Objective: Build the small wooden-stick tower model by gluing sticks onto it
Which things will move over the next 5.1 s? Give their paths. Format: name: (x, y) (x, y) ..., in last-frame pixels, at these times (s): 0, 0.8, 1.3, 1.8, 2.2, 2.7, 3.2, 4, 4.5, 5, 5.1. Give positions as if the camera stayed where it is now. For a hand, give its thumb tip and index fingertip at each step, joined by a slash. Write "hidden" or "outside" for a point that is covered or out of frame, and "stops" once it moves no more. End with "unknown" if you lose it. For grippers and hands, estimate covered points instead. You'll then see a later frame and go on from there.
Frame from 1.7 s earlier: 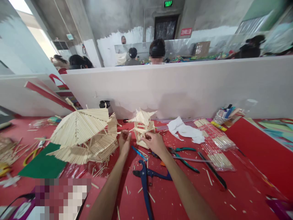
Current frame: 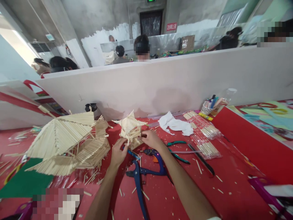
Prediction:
left hand: (128, 143)/(129, 141) (127, 144)/(128, 141) (124, 148)/(125, 141) (126, 147)/(128, 140) (122, 144)/(124, 142) (126, 144)/(124, 147) (123, 142)/(124, 142) (126, 141)/(128, 140) (126, 143)/(128, 142) (124, 143)/(126, 145) (123, 143)/(126, 145)
right hand: (138, 138)/(139, 138) (139, 139)/(138, 138) (139, 139)/(138, 139) (139, 139)/(137, 138) (138, 137)/(139, 138) (139, 135)/(138, 135) (144, 135)/(142, 134) (140, 138)/(139, 138) stops

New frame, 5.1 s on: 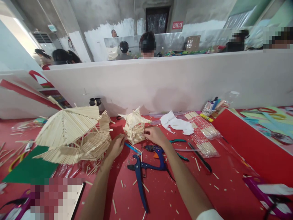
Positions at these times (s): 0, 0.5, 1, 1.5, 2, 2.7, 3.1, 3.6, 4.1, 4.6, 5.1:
small wooden-stick tower model: (135, 126) (138, 123) (138, 122) stops
short wooden stick: hidden (137, 149) (136, 152) (136, 146) (137, 138) (130, 136) stops
left hand: (126, 138)/(128, 140) (130, 145)/(133, 147) (129, 148)/(133, 149) (130, 146)/(132, 148) (137, 144)/(136, 145) (130, 138)/(131, 141) (128, 138)/(132, 139) (128, 137)/(130, 140) stops
right hand: (143, 134)/(144, 136) (143, 132)/(144, 132) (144, 132)/(143, 132) (144, 132)/(143, 131) (139, 138)/(138, 140) (131, 135)/(131, 138) (130, 134)/(129, 138) stops

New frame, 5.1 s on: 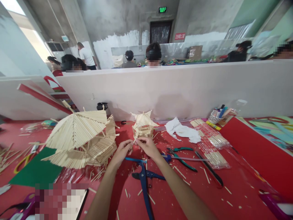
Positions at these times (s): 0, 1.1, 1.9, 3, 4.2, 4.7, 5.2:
light blue pen: (135, 160) (135, 160) (131, 160) (131, 166) (146, 150) (163, 146) (164, 149)
left hand: (134, 143)/(135, 147) (134, 143)/(135, 146) (135, 143)/(135, 147) (134, 143)/(136, 146) (139, 156)/(142, 156) (124, 160)/(121, 164) unknown
right hand: (136, 140)/(134, 144) (137, 141)/(136, 144) (135, 161)/(136, 158) (137, 165)/(137, 168) (147, 153)/(141, 156) (164, 150)/(162, 153) (165, 151)/(163, 154)

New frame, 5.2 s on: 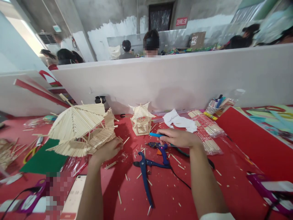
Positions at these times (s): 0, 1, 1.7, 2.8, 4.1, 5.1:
light blue pen: (157, 135) (129, 145) (152, 133) (149, 131) (146, 133) (144, 133)
right hand: (160, 139)/(159, 142) (130, 147)/(128, 151) (145, 137)/(148, 134) (144, 131)/(141, 130) (141, 133)/(137, 130) (140, 134)/(136, 130)

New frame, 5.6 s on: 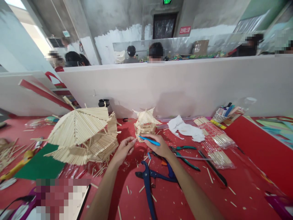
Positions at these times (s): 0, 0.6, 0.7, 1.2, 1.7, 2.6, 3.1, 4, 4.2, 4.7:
light blue pen: (150, 141) (149, 141) (150, 141) (151, 141) (151, 141) (158, 142) (174, 152) (170, 154) (169, 159) (165, 167)
short wooden stick: (137, 138) (137, 138) (137, 138) (137, 138) (137, 138) (140, 143) (142, 145) (150, 152) (144, 153) (144, 166)
left hand: (136, 140)/(136, 142) (136, 140)/(136, 142) (136, 140)/(136, 142) (136, 140)/(136, 142) (136, 140)/(136, 142) (140, 148)/(138, 150) (143, 151)/(144, 150) (148, 157)/(147, 152) (154, 161)/(151, 155) (151, 168)/(149, 160)
right hand: (146, 141)/(141, 136) (146, 141)/(141, 136) (146, 141)/(141, 137) (146, 141)/(141, 137) (146, 141)/(142, 137) (153, 141)/(147, 138) (164, 150)/(156, 146) (165, 154)/(163, 148) (160, 157)/(160, 152) (154, 165)/(158, 157)

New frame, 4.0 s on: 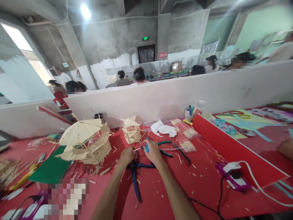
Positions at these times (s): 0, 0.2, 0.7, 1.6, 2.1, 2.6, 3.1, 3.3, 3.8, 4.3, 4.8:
light blue pen: (147, 145) (145, 148) (141, 152) (141, 148) (139, 148) (138, 148) (124, 156) (115, 154) stops
short wooden stick: (137, 149) (130, 148) (129, 156) (131, 150) (131, 154) (133, 158) (115, 147) (119, 147) (128, 150) (131, 151) (131, 154)
left hand: (135, 153)/(134, 150) (137, 152)/(136, 150) (134, 156)/(134, 153) (131, 152)/(132, 152) (132, 153)/(133, 154) (134, 155)/(133, 154) (122, 149)/(121, 150) (123, 149)/(123, 152) (131, 155)/(130, 160) (133, 159)/(135, 157) (132, 160)/(134, 149)
right hand: (145, 147)/(144, 143) (140, 148)/(140, 145) (135, 152)/(139, 149) (139, 147)/(139, 147) (137, 149)/(138, 149) (137, 147)/(138, 150) (125, 156)/(126, 150) (126, 155)/(125, 150) (130, 152)/(130, 152) (130, 153)/(131, 154) (129, 155)/(130, 156)

